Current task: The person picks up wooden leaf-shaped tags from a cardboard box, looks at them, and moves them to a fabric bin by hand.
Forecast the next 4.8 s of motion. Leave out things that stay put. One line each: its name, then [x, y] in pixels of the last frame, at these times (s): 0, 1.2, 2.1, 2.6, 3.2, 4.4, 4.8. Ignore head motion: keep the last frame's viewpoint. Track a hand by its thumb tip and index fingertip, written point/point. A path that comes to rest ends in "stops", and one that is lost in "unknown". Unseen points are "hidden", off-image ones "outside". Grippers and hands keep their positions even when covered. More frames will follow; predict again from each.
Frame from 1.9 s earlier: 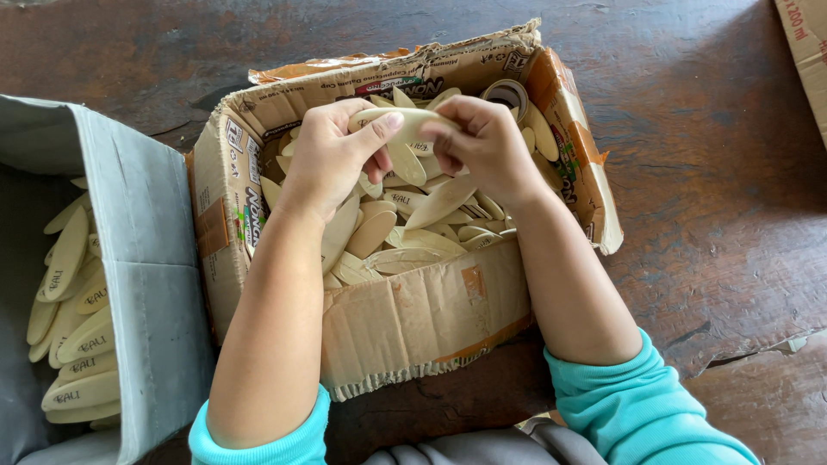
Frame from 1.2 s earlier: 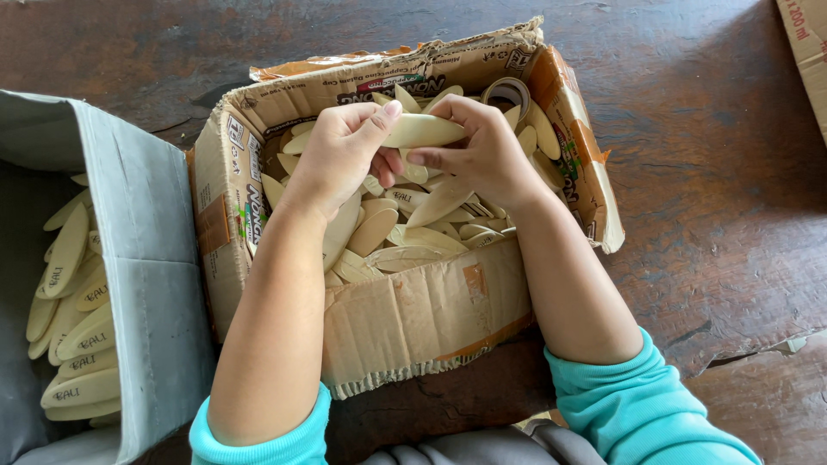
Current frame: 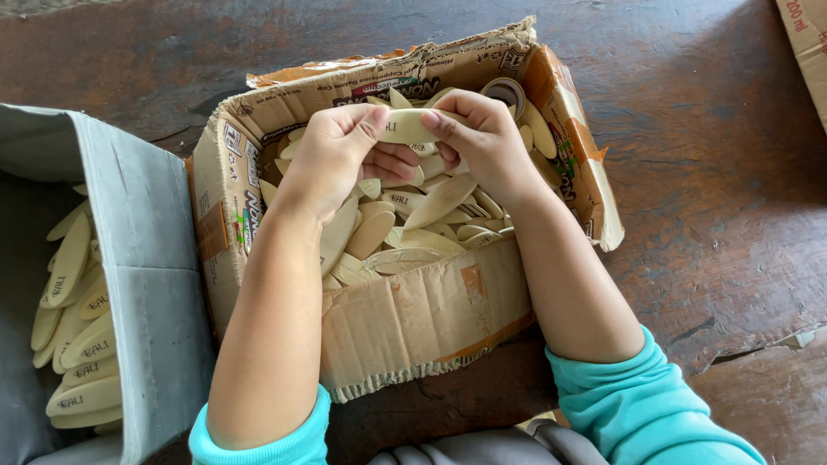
leaf-shaped wooden tag marked BALI: [410, 125] [421, 128] [394, 106] [417, 118] [409, 110] [414, 131] [420, 132]
left hand: [386, 106]/[411, 124] [405, 127]/[411, 149] [362, 104]/[381, 125] [411, 131]/[411, 128] [382, 101]/[386, 139] [408, 111]/[391, 154] [420, 143]/[401, 142]
right hand: [424, 115]/[423, 130] [418, 119]/[433, 104] [448, 98]/[444, 94] [436, 101]/[445, 97] [445, 94]/[446, 107] [421, 130]/[414, 128] [431, 114]/[420, 130]

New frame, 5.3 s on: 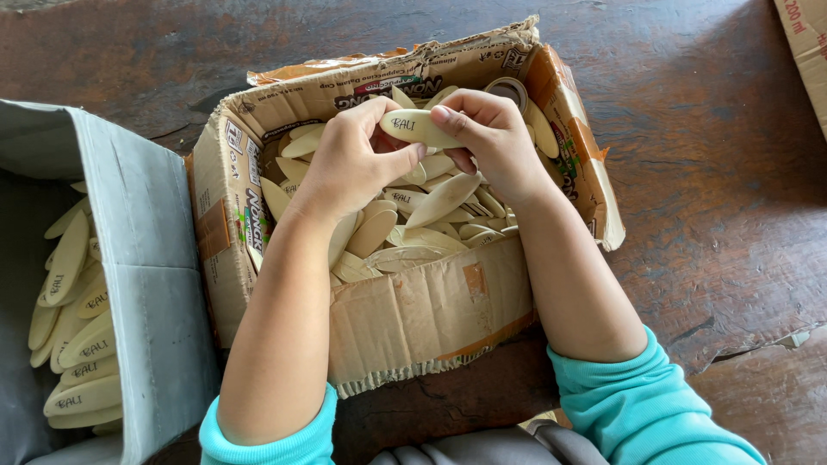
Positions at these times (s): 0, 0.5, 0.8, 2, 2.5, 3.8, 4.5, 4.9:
leaf-shaped wooden tag marked BALI: [426, 128] [428, 125] [423, 124] [432, 112] [436, 103] outside [103, 369] [103, 369]
left hand: [423, 149]/[413, 135] [394, 136]/[414, 104] [399, 117]/[412, 104] [430, 143]/[419, 109] [407, 110]/[405, 98] outside [30, 393]/[30, 379] [45, 382]/[49, 370]
right hand: [434, 109]/[428, 126] [436, 107]/[431, 129] [412, 153]/[428, 133] [427, 121]/[450, 84] [505, 59]/[494, 107] [481, 81]/[464, 121] [470, 96]/[457, 127] [463, 100]/[450, 132]

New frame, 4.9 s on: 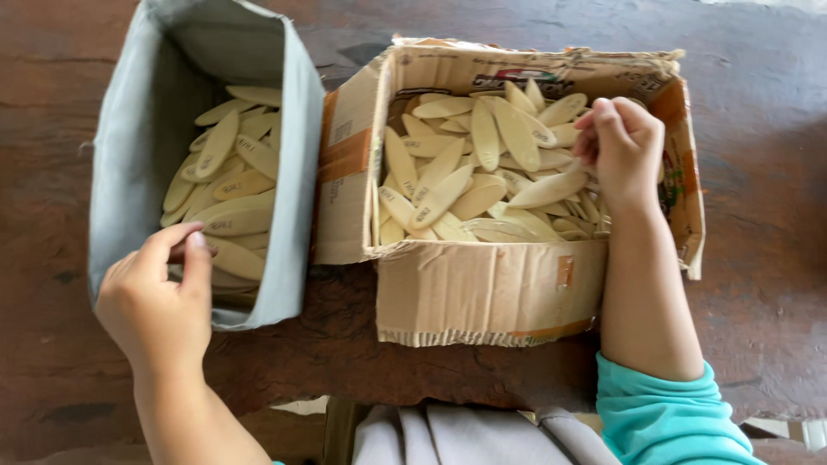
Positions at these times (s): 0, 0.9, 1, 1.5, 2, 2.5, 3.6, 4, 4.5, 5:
right hand: [602, 105]/[580, 131] [547, 143]/[550, 138] [542, 148]/[547, 140] [531, 164]/[541, 136] [568, 116]/[553, 139] [566, 114]/[552, 136] [564, 117]/[551, 136] stops

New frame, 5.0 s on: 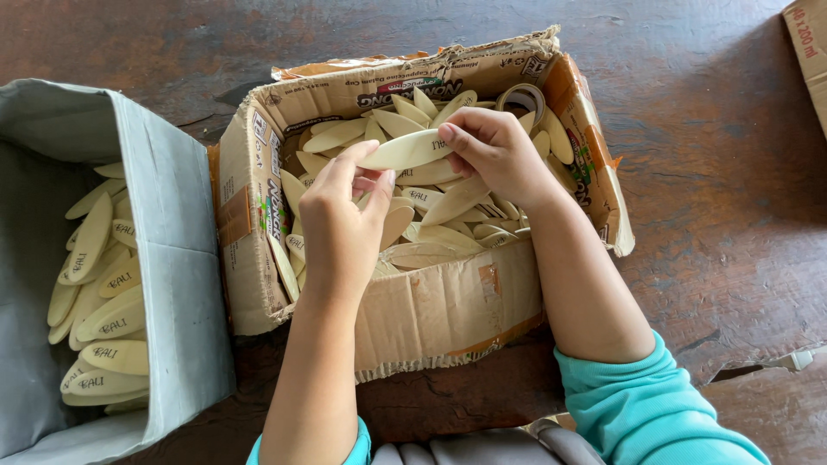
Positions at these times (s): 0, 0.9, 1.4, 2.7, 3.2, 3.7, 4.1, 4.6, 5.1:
leaf-shaped wooden tag marked BALI: [407, 149] [407, 150] [406, 150] [412, 154] [424, 160] [411, 150] [414, 169] [420, 161] [423, 156]
left hand: [388, 173]/[375, 143] [389, 172]/[374, 145] [388, 174]/[375, 145] [395, 179]/[380, 153] [416, 195]/[394, 181] [397, 176]/[380, 151] [408, 178]/[394, 166] [390, 170]/[396, 152] [388, 167]/[399, 147]
right hand: [441, 130]/[437, 148] [441, 130]/[436, 148] [440, 129]/[436, 147] [437, 135]/[435, 125] [428, 156]/[434, 128] [425, 156]/[427, 124] [425, 166]/[429, 136] [430, 151]/[434, 130] [437, 133]/[438, 127]

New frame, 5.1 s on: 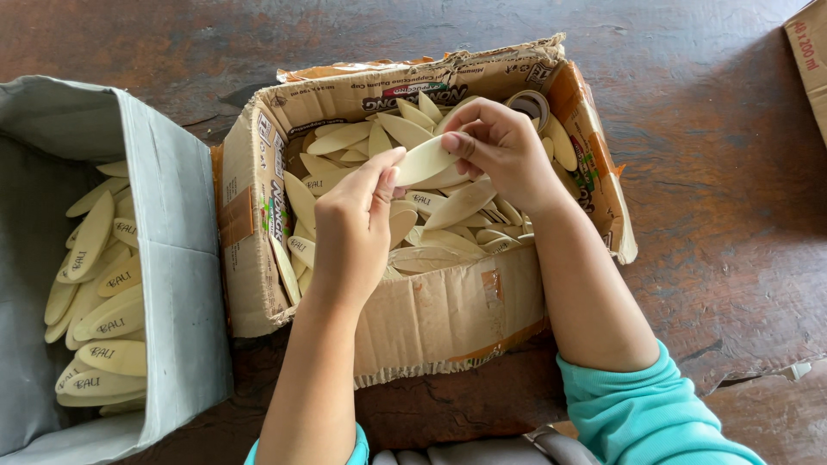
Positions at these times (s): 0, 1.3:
left hand: [392, 170]/[405, 150] [419, 189]/[406, 201]
right hand: [442, 137]/[443, 131] [437, 146]/[432, 117]

